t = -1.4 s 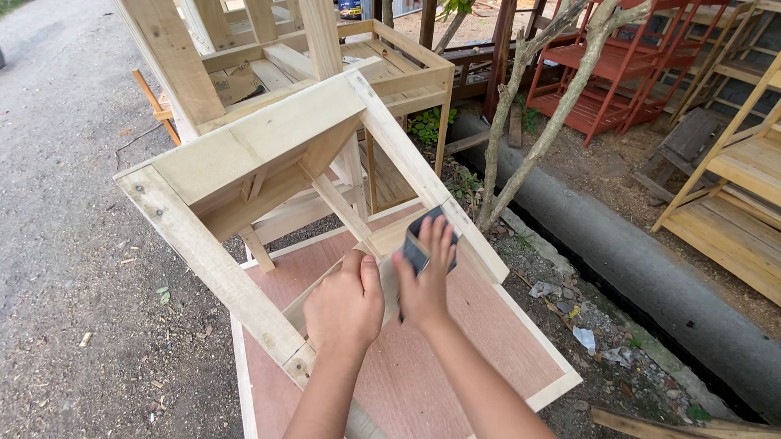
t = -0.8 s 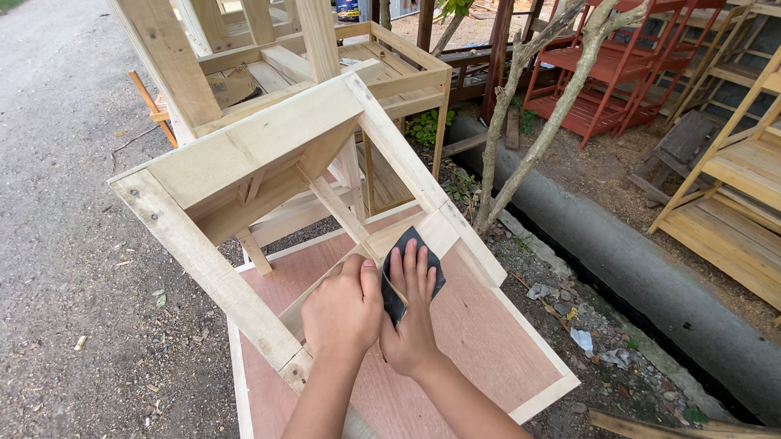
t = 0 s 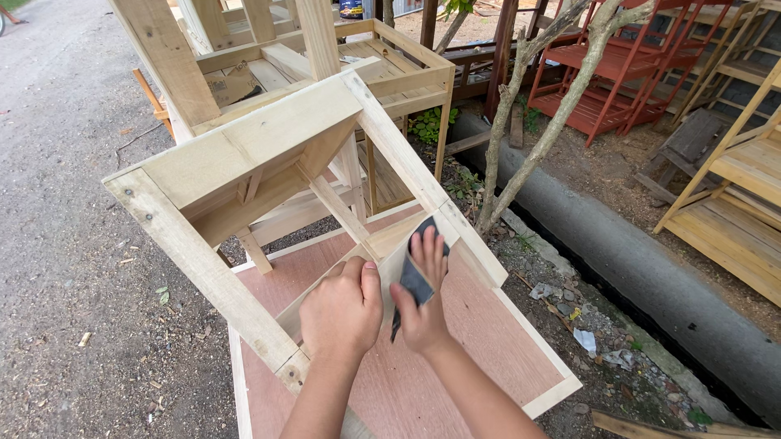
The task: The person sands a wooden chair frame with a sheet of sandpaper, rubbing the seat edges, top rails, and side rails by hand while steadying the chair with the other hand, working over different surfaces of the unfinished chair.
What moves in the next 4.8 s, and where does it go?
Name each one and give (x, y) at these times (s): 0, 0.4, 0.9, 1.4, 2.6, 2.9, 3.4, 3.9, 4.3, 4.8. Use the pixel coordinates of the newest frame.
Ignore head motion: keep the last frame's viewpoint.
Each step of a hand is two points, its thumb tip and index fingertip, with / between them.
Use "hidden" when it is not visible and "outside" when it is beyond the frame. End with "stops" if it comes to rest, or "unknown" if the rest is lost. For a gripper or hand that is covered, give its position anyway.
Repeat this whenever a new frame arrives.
dark gray sandpaper sheet: (419, 268) (422, 264) (423, 260) (419, 270) (440, 247) (436, 247) (457, 239) (432, 262) (437, 260) (442, 263)
right hand: (395, 278)/(419, 231) (403, 273)/(424, 227) (405, 268)/(426, 224) (392, 302)/(387, 243) (406, 267)/(411, 223) (391, 269)/(409, 221) (399, 234)/(439, 205) (380, 262)/(420, 220) (389, 260)/(420, 220) (401, 270)/(425, 226)

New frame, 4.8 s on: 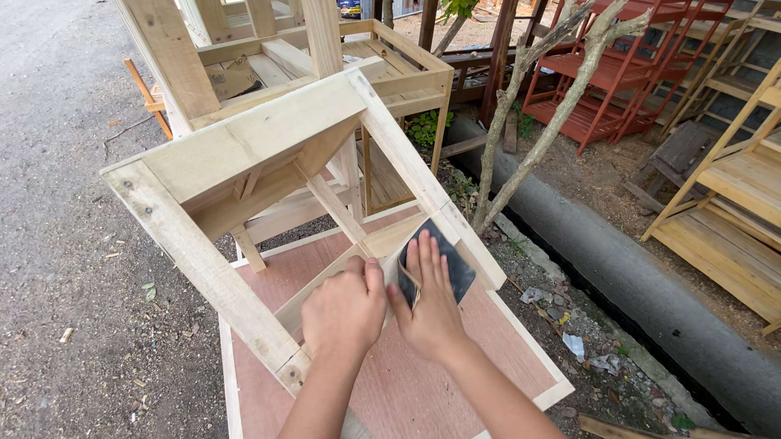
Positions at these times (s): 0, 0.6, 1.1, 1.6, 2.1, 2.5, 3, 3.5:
dark gray sandpaper sheet: (436, 265) (458, 208) (455, 220) (441, 223) (423, 201) (415, 201) (407, 216) (419, 207)
unfinished wooden chair frame: (300, 233) (304, 231) (295, 233) (274, 244) (258, 245) (255, 242) (255, 244) (261, 247)
left hand: (371, 260)/(363, 277) (374, 261)/(365, 284) (369, 272)/(353, 290) (397, 244)/(379, 266) (392, 246)/(371, 272) (381, 242)/(369, 270) stops
right hand: (395, 271)/(420, 228) (421, 239)/(432, 204) (427, 255)/(435, 213) (419, 263)/(420, 218) (406, 247)/(404, 201) (395, 245)/(392, 198) (401, 247)/(403, 199) (396, 249)/(390, 204)

